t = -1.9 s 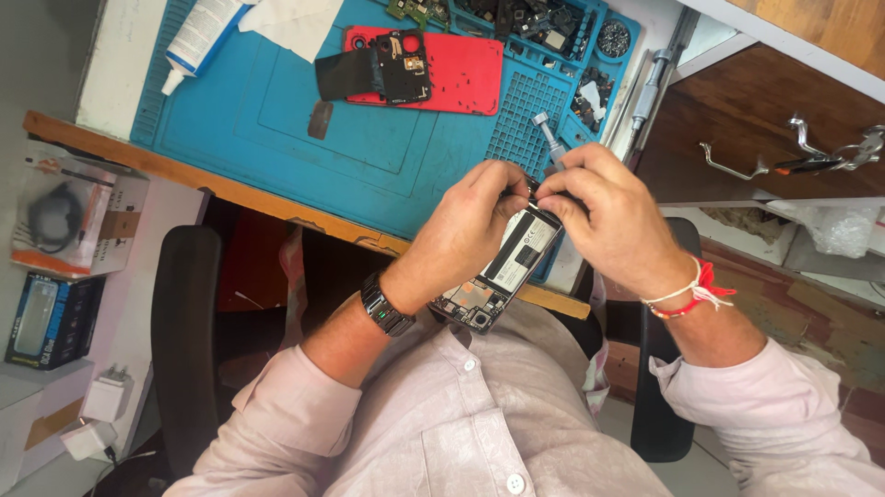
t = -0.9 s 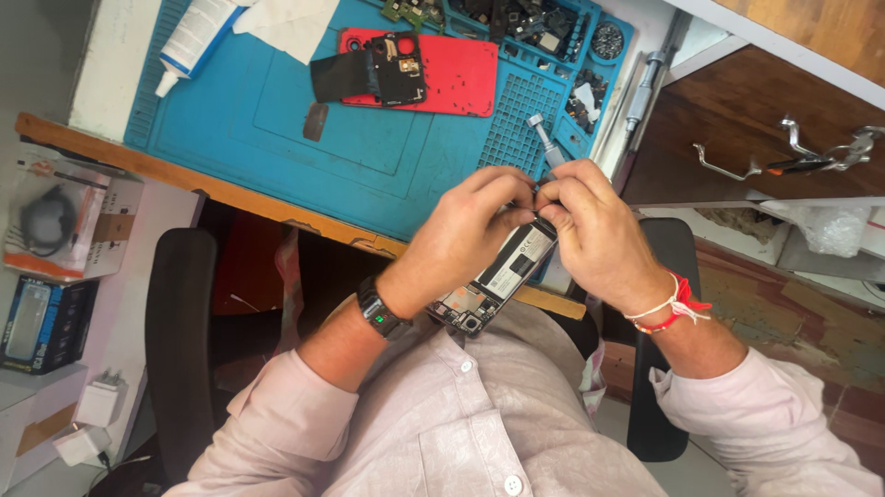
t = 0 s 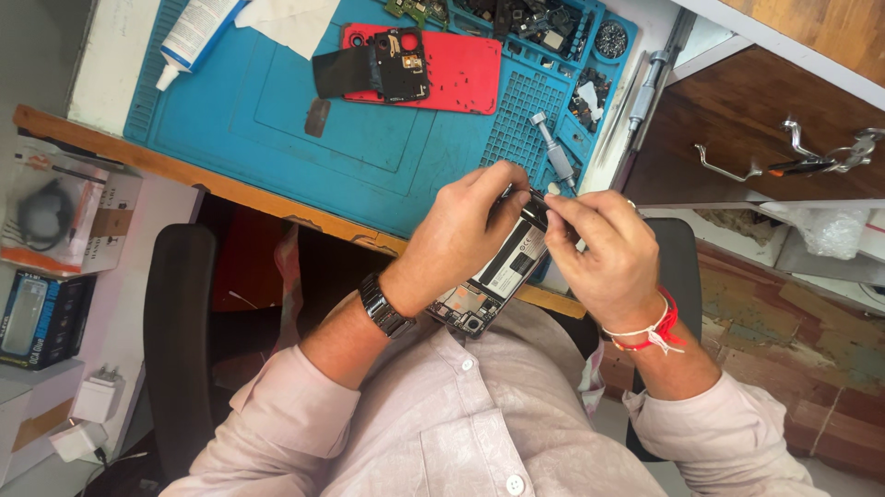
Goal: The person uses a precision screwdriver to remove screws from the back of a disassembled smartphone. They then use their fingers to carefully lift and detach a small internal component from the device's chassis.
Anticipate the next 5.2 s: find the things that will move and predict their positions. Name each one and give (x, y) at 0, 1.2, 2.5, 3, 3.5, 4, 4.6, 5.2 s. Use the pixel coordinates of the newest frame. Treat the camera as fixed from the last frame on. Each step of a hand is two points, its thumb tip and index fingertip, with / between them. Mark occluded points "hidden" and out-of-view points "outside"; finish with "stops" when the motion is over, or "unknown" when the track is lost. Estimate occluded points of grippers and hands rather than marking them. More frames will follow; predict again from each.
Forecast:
disassembled smartphone chassis: (495, 269) (496, 272) (496, 272) (499, 275) (495, 272) (497, 270) (500, 256) (508, 256)
left hand: (524, 198)/(520, 183) (522, 197)/(524, 184) (524, 197)/(517, 187) (524, 196)/(520, 186) (525, 199)/(520, 189) (521, 199)/(520, 187) (529, 221)/(522, 197) (525, 222)/(531, 207)
right hand: (550, 216)/(552, 198) (555, 201)/(548, 192) (564, 217)/(554, 212) (563, 227)/(541, 205) (560, 229)/(559, 218) (562, 221)/(571, 215) (560, 221)/(557, 195) (558, 221)/(554, 196)

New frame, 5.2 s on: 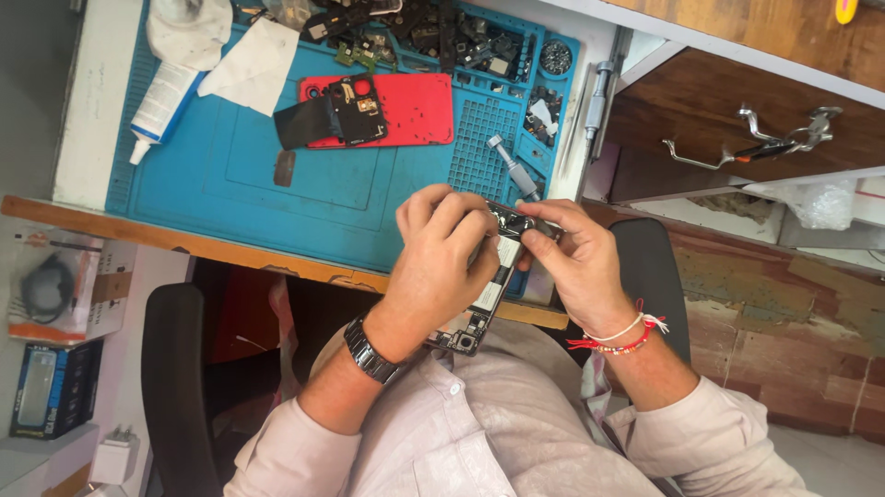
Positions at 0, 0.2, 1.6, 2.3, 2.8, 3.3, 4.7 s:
left hand: (492, 242)/(493, 228) (495, 240)/(499, 221) (503, 258)/(484, 239) stops

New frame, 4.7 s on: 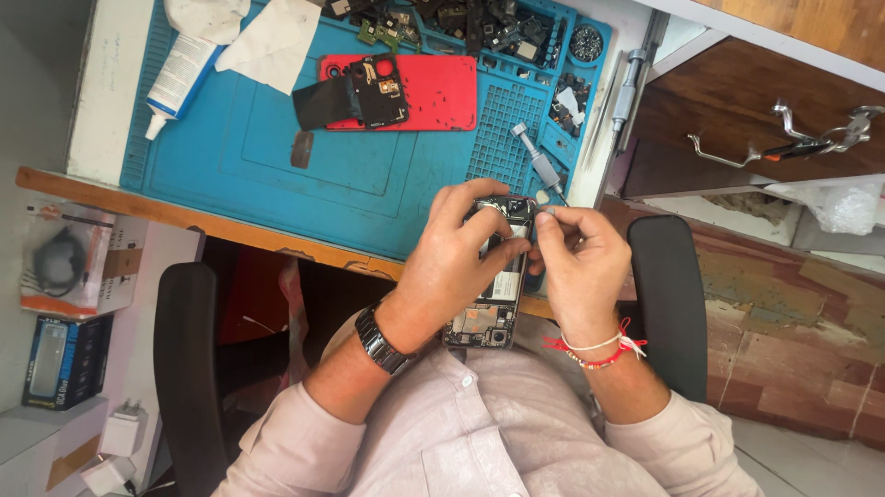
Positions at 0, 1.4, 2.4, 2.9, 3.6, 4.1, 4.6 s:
right hand: (542, 216)/(542, 215) (543, 216)/(539, 215) (544, 211)/(540, 215) (543, 215)/(535, 217) (546, 229)/(549, 227) (544, 226)/(553, 218) (550, 227)/(542, 232)

